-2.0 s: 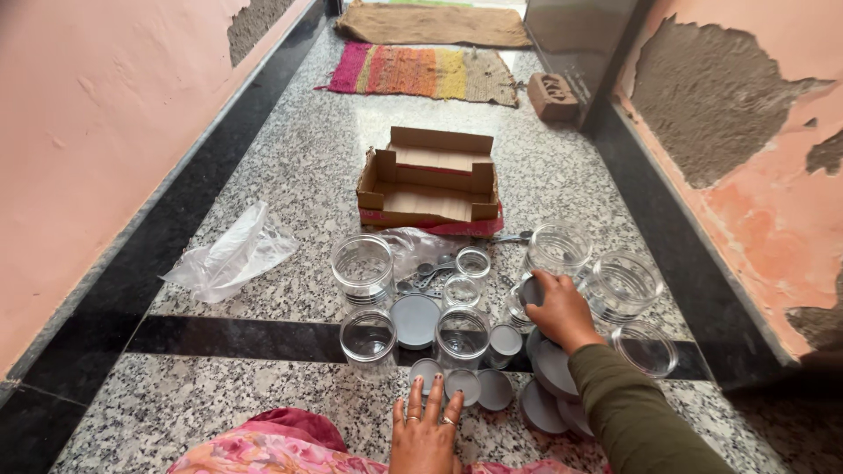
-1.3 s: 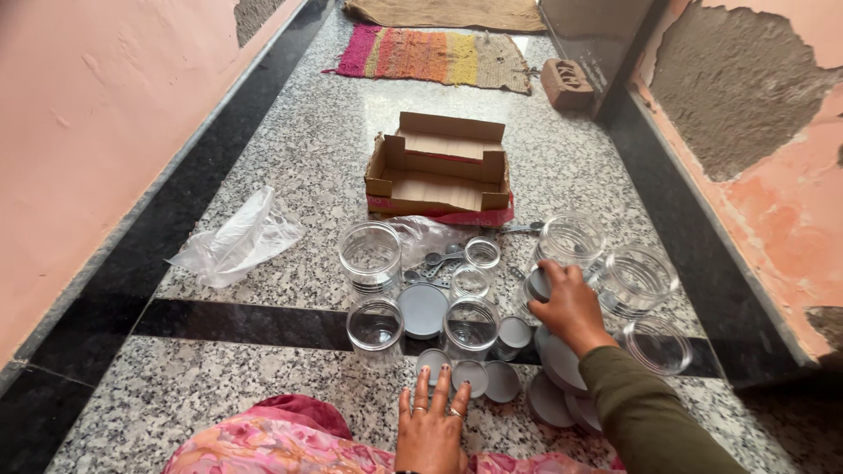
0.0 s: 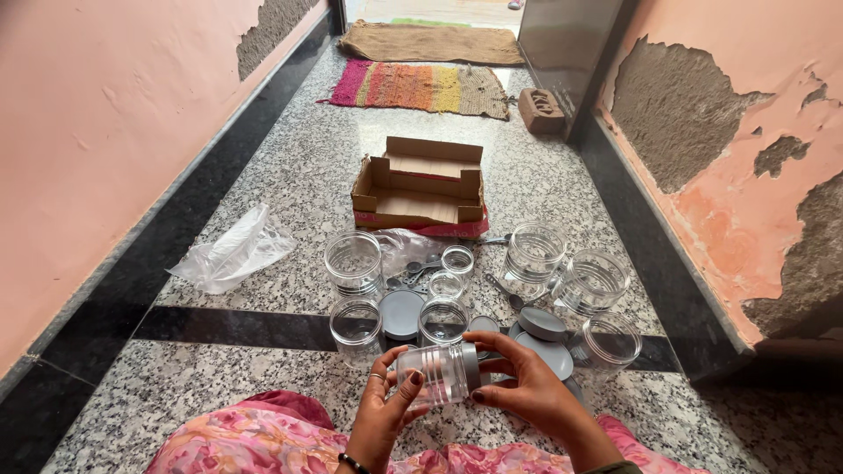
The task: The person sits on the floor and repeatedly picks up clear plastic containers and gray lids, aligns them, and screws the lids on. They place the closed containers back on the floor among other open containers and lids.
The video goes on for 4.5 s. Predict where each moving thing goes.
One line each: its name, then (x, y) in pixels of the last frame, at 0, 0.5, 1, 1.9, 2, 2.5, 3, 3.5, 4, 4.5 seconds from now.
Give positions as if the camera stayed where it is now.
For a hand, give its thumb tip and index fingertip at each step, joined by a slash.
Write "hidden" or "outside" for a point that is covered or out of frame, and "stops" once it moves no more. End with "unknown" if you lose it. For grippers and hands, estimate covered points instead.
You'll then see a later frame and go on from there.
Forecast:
small gray lid: (472, 369) (471, 372) (470, 363) (460, 357) (461, 360) (466, 366) (459, 357) (466, 364) stops
right hand: (474, 396)/(463, 338) (475, 394)/(466, 340) (483, 382)/(474, 333) (471, 381)/(466, 330) (466, 375)/(460, 332) (470, 369)/(463, 336) (473, 381)/(468, 330) (469, 363)/(462, 335) (471, 363)/(464, 334) (468, 381)/(465, 332)

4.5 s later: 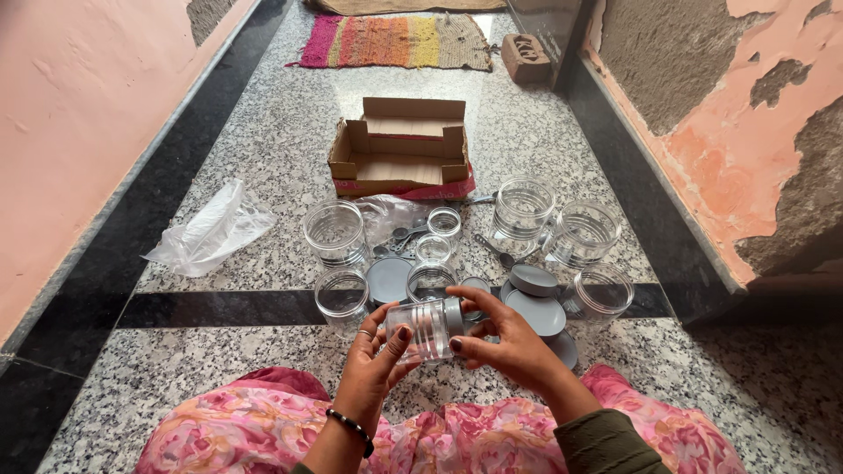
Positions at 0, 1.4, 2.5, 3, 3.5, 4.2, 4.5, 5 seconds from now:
small clear plastic jar: (416, 332) (420, 337) (421, 339) (498, 252) (485, 256) (481, 269) stops
small gray lid: (454, 324) (458, 334) (460, 337) (537, 254) (493, 242) (484, 253) stops
left hand: (405, 328)/(395, 306) (409, 335)/(396, 309) (413, 343)/(398, 306) (449, 369)/(424, 327) (443, 392)/(434, 344) (435, 383)/(435, 345) stops
right hand: (456, 344)/(452, 294) (458, 338)/(458, 308) (459, 332)/(457, 314) (521, 265)/(550, 241) (494, 259)/(496, 231) (493, 264)/(491, 242) (545, 274)/(545, 257) (528, 293)/(534, 270)

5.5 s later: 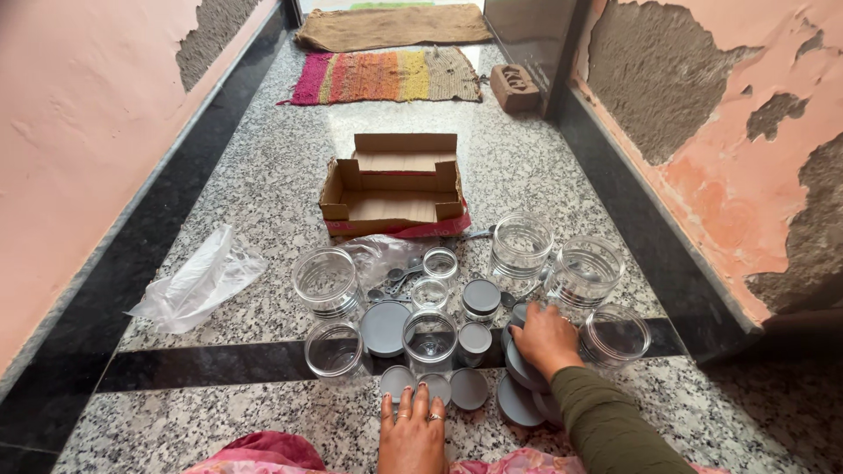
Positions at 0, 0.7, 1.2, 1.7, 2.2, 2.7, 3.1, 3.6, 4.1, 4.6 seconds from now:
medium clear plastic jar: (611, 338) (611, 338) (601, 342) (593, 345) (591, 342) (442, 389) (414, 426) (408, 437) stops
medium gray lid: (523, 316) (541, 302) (616, 307) (609, 315) (614, 305) (506, 362) (474, 392) (459, 397) (460, 391) (456, 403)
left hand: (433, 438)/(433, 396) (432, 439)/(434, 394) (433, 441)/(437, 397) (435, 445)/(435, 397) (439, 454)/(436, 402) (381, 390)/(376, 369) (386, 410)/(372, 384) (367, 410)/(378, 402) (377, 408)/(377, 398) (368, 411)/(370, 400)
right hand: (512, 327)/(534, 308) (533, 310)/(553, 291) (598, 324)/(628, 286) (590, 333)/(621, 292) (592, 330)/(628, 278) (490, 384)/(506, 320) (462, 399)/(463, 342) (453, 399)/(446, 351) (459, 392)/(448, 349) (467, 424)/(453, 347)

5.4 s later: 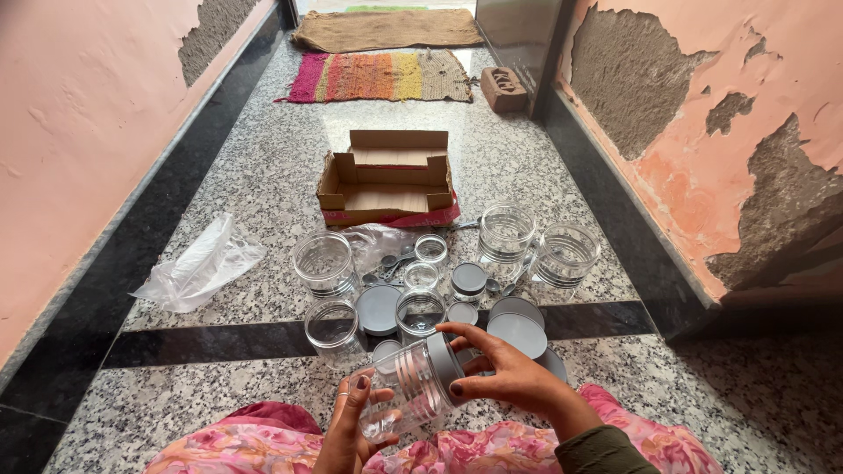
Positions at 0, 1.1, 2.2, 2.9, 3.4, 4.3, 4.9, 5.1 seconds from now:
left hand: (362, 375)/(369, 373) (358, 377)/(369, 375) (357, 376)/(369, 375) (352, 374)/(364, 371) (359, 383)/(364, 369) (369, 378)/(365, 352) (379, 390)/(362, 353) (390, 393)/(364, 344)
right hand: (453, 386)/(439, 329) (452, 375)/(445, 345) (446, 385)/(439, 341) (449, 388)/(438, 331) (445, 368)/(447, 359) (453, 347)/(449, 332) (456, 351)/(452, 343) (463, 345)/(455, 347)

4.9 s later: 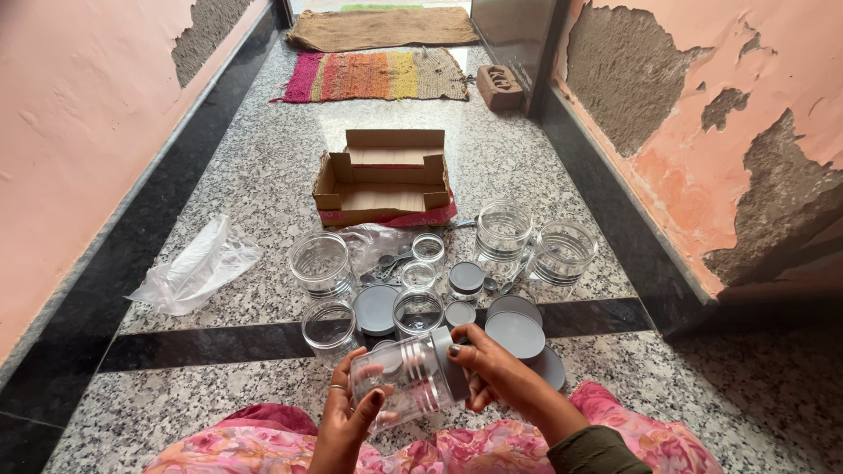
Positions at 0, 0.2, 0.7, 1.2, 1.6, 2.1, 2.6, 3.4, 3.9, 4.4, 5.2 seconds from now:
medium clear plastic jar: (398, 382) (401, 377) (521, 293) (571, 316) (567, 320) (581, 332) stops
medium gray lid: (449, 365) (453, 361) (570, 280) (590, 298) (584, 304) (593, 312) stops
large clear plastic jar: (502, 237) (502, 237) (502, 237) (502, 237) (502, 237) (502, 237) (502, 237) (502, 237) (496, 239) (484, 241) (466, 329)
large gray lid: (515, 334) (515, 334) (515, 334) (515, 334) (515, 334) (506, 327) (506, 324) (493, 204) (490, 206) (504, 205) (515, 323)
left hand: (376, 389)/(360, 352) (388, 393)/(361, 343) (413, 393)/(379, 350) (404, 418)/(392, 363) (401, 420)/(391, 363) (400, 421)/(391, 364) (400, 422)/(391, 365) (411, 413)/(390, 371) (410, 427)/(397, 379) (406, 403)/(386, 352) (462, 361)/(460, 364)
right hand: (454, 349)/(450, 341) (461, 343)/(453, 346) (543, 297)/(577, 259) (575, 321)/(598, 275) (567, 327)/(594, 279) (495, 346)/(497, 296) (495, 346)/(488, 304) (485, 221)/(502, 183) (483, 238)/(493, 191) (494, 240)/(516, 176) (488, 347)/(524, 276)

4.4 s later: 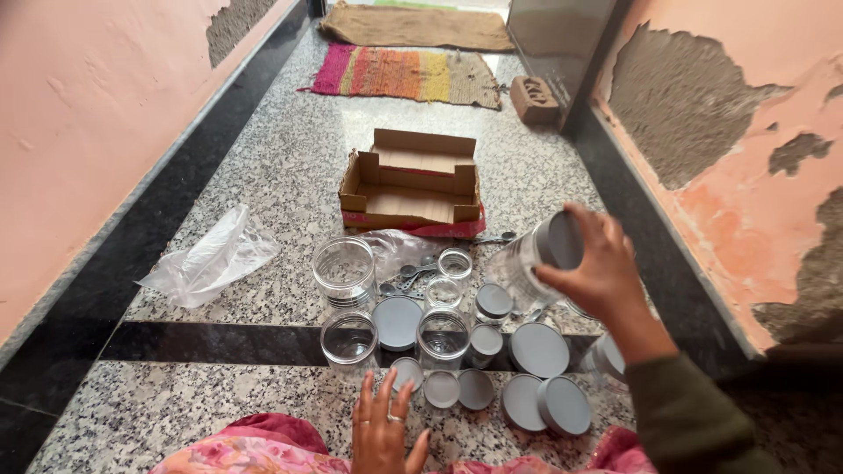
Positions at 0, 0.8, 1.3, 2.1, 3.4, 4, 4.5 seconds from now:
large clear plastic jar: (524, 270) (501, 365) (504, 362) (502, 363) (486, 364) (456, 376) (434, 388)
large gray lid: (562, 241) (557, 360) (567, 355) (570, 353) (557, 353) (524, 364) (520, 369)
left hand: (424, 434)/(408, 377) (500, 405)/(497, 408) (386, 369)/(385, 366) (418, 400)/(405, 374) (336, 357)/(323, 361) (421, 380)/(394, 329) (391, 370)/(396, 352)
right hand: (539, 272)/(569, 206) (529, 393)/(576, 319) (539, 386)/(587, 318) (543, 379)/(585, 318) (529, 378)/(565, 318) (520, 385)/(534, 318) (508, 412)/(522, 321)

